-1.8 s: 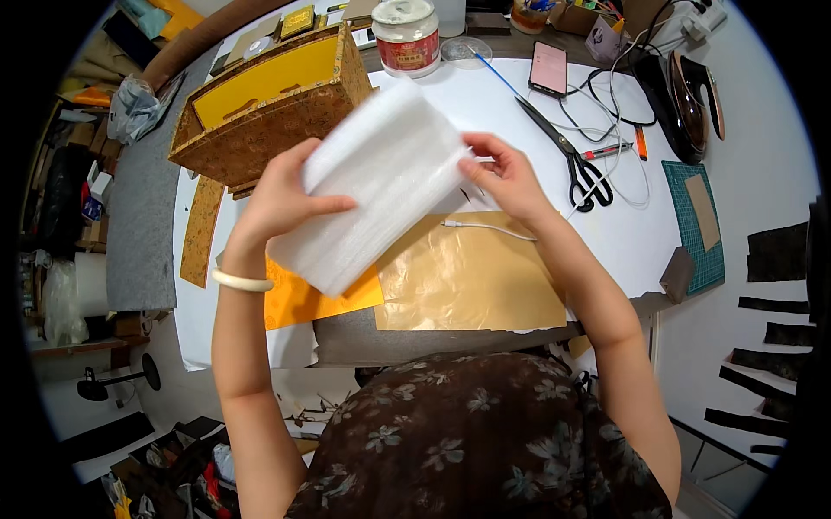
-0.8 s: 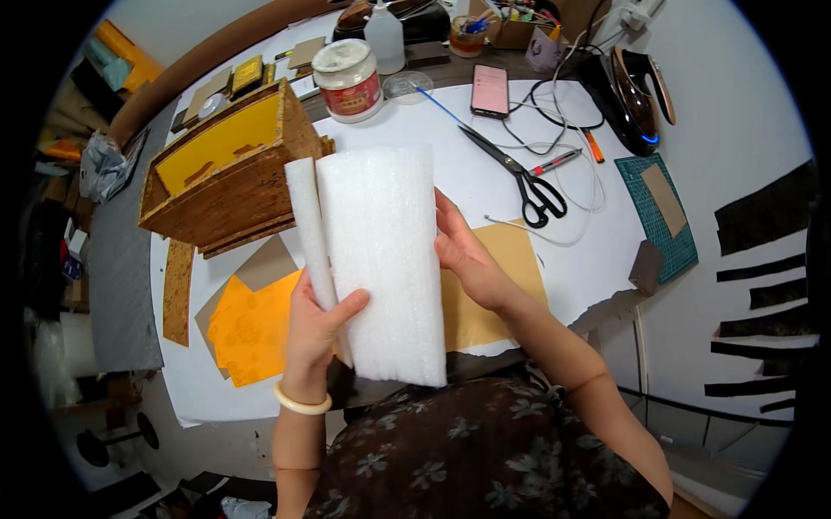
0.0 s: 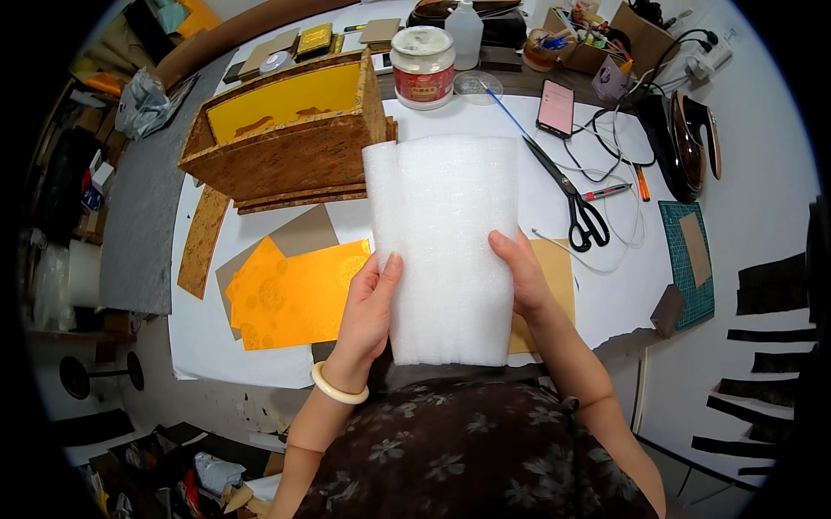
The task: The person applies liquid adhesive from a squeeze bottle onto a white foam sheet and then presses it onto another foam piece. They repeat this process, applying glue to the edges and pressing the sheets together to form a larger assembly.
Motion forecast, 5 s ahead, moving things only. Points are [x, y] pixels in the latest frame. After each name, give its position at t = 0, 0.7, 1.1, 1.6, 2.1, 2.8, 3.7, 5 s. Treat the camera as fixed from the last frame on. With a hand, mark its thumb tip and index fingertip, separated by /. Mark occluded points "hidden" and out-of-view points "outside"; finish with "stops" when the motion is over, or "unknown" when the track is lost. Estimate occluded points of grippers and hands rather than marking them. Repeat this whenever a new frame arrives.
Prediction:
stack of white foam sheets: [444, 249] [431, 248] [412, 248] [396, 237] [396, 228] [269, 257] [268, 268] [310, 281]
wide white foam sheet: hidden hidden [476, 235] [476, 226] [479, 227] [474, 225] [449, 241] [449, 241]
thin white foam strip: [383, 234] [371, 247] [356, 256] [337, 257] [318, 256] hidden hidden [354, 297]
translucent glue squeeze bottle: [464, 38] [464, 38] [464, 38] [464, 38] [464, 38] [464, 38] [476, 30] [512, 293]
left hand: [396, 255]/[415, 243] [435, 291]/[409, 247] [422, 287]/[395, 243] [413, 290]/[375, 242] [410, 306]/[371, 253] [294, 300]/[265, 263] [269, 299]/[271, 270] [453, 265]/[503, 268]
right hand: [488, 233]/[476, 208] [470, 248]/[459, 212] [458, 244]/[448, 211] [459, 244]/[458, 199] [449, 260]/[445, 220] [486, 206]/[490, 196] [464, 43]/[497, 26] [510, 329]/[558, 221]

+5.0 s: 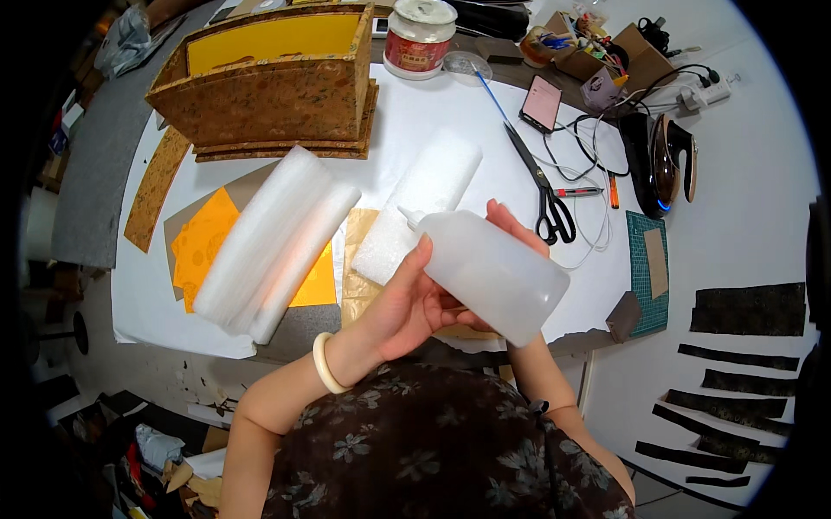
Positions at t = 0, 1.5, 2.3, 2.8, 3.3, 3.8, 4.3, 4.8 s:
translucent glue squeeze bottle: [491, 272] [420, 208] [445, 181] [510, 120] [526, 114] [544, 135] [519, 177] [461, 223]
left hand: [422, 237]/[472, 250] [410, 293]/[349, 237] stops
right hand: [478, 312]/[539, 209] [435, 229]/[452, 187] [462, 186]/[480, 156] [516, 111]/[533, 95] [533, 105]/[547, 96] [553, 125]/[566, 117] [533, 170]/[543, 152] [487, 222]/[500, 185]

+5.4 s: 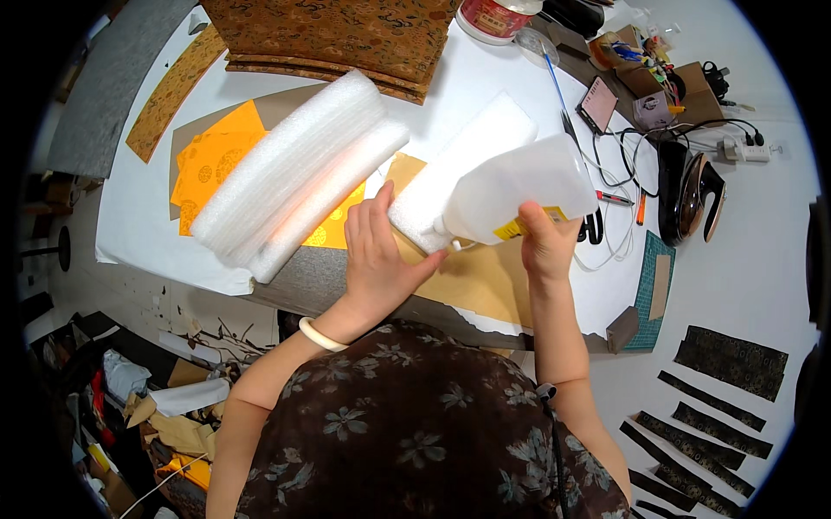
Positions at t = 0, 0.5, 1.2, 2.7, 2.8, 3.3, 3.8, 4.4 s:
translucent glue squeeze bottle: [518, 192] [548, 139] [559, 140] [596, 119] [598, 112] [571, 111] [589, 106] [551, 53]
left hand: [435, 251]/[393, 183] [435, 252]/[393, 184] [435, 251]/[393, 183] [435, 254]/[390, 187] [435, 254]/[390, 187] [433, 255]/[388, 185] [433, 253]/[389, 184] [406, 237]/[369, 168]
right hand: [517, 202]/[536, 169] [553, 136]/[568, 122] [558, 139]/[572, 126] [598, 111]/[608, 107] [599, 105]/[609, 102] [570, 109]/[580, 102] [581, 100]/[595, 96] [558, 64]/[537, 42]

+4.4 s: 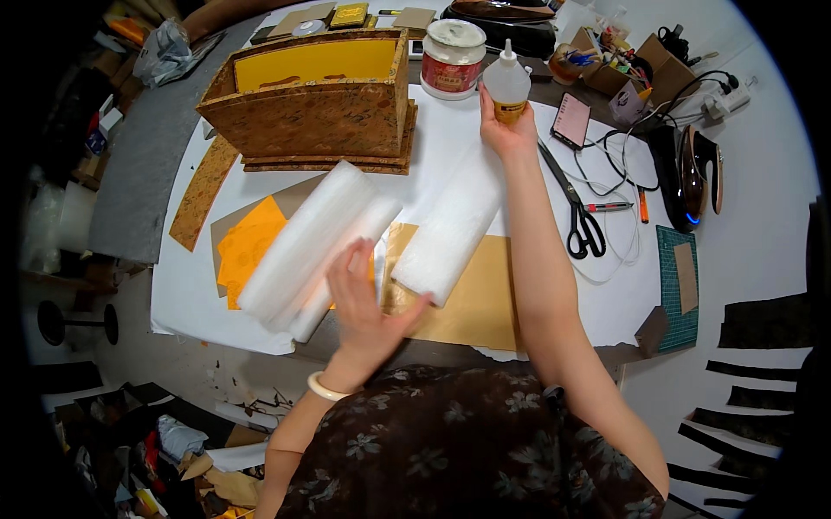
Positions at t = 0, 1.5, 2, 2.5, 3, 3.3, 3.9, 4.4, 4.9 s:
stack of white foam sheets: [306, 241] [422, 203] [438, 213] [441, 223] [440, 223] [437, 224] [436, 227] [428, 229] [425, 215]
wide white foam sheet: [453, 226] [453, 226] [443, 248] [439, 258] hidden hidden hidden hidden hidden
left hand: [409, 290]/[362, 241] [408, 227]/[394, 193] [425, 232]/[414, 192] [436, 236]/[425, 195] [430, 234]/[419, 197] [431, 236]/[416, 198] [433, 236]/[418, 200] [386, 314]/[341, 267] [395, 293]/[356, 248]
right hand: [517, 96]/[493, 83] [519, 186]/[520, 155] [500, 213]/[502, 161] [497, 204]/[493, 161] [493, 202]/[490, 162] [492, 202]/[489, 162] [493, 201]/[490, 165] [494, 199]/[492, 166] [501, 197]/[503, 170]

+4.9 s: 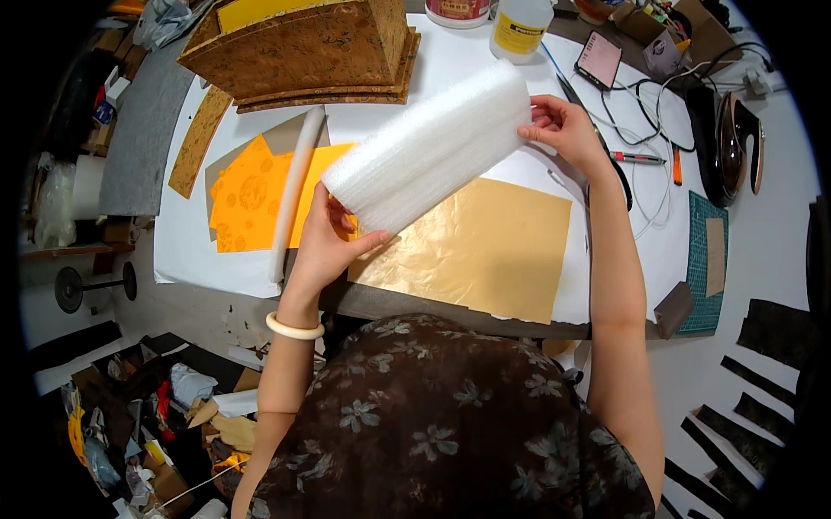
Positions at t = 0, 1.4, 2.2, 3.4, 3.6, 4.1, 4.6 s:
stack of white foam sheets: [428, 148] [418, 147] [351, 162] [352, 164] [364, 164] [396, 155] [399, 157]
left hand: [389, 232]/[350, 183] [388, 228]/[356, 188] [396, 234]/[347, 178] [405, 201]/[373, 160] [402, 198]/[371, 162] [398, 200]/[362, 160] [398, 202]/[361, 157]
right hand: [518, 133]/[523, 105] [516, 134]/[469, 82] [498, 146]/[457, 104] [501, 143]/[455, 102] [495, 142]/[446, 100] [458, 156]/[418, 112] [458, 161]/[402, 107]

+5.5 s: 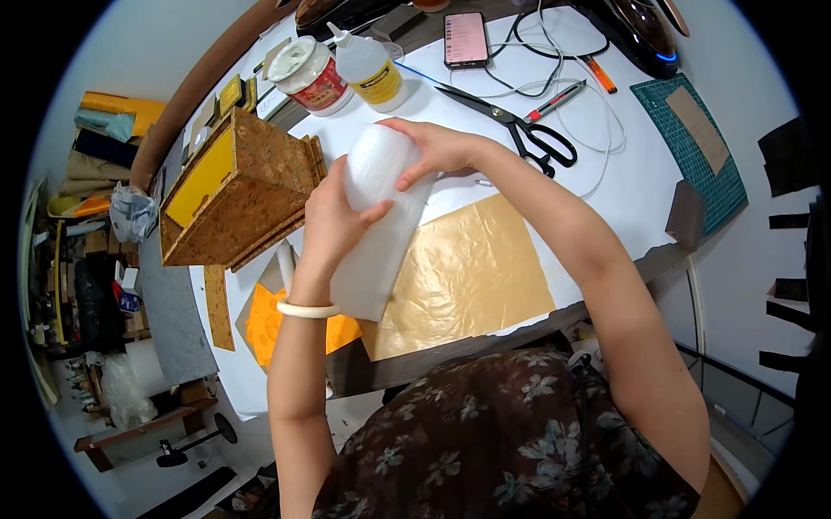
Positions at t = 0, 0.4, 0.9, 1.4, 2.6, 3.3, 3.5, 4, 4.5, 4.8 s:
long white foam piece: hidden [338, 166] [255, 335] [290, 337] [339, 296] [298, 328] [289, 332] [273, 313] [277, 306] [276, 305]
translucent glue squeeze bottle: [369, 71] [369, 71] [369, 71] [370, 60] [419, 155] [361, 83] [351, 98] stops
left hand: [385, 205]/[347, 161] [361, 195]/[322, 156] [224, 340]/[237, 291] [246, 326]/[272, 280] [285, 274]/[323, 235] [250, 314]/[284, 254] [243, 322]/[268, 265] [230, 317]/[264, 252] [235, 311]/[269, 245] [232, 309]/[268, 243]
right hand: [402, 195]/[371, 132] [403, 195]/[371, 139] [394, 117]/[396, 86] [378, 97]/[389, 49] [532, 99]/[406, 84] [383, 84]/[351, 78] [388, 80]/[356, 99] [499, 42]/[482, 24] [500, 48]/[484, 33] [498, 58]/[478, 46]

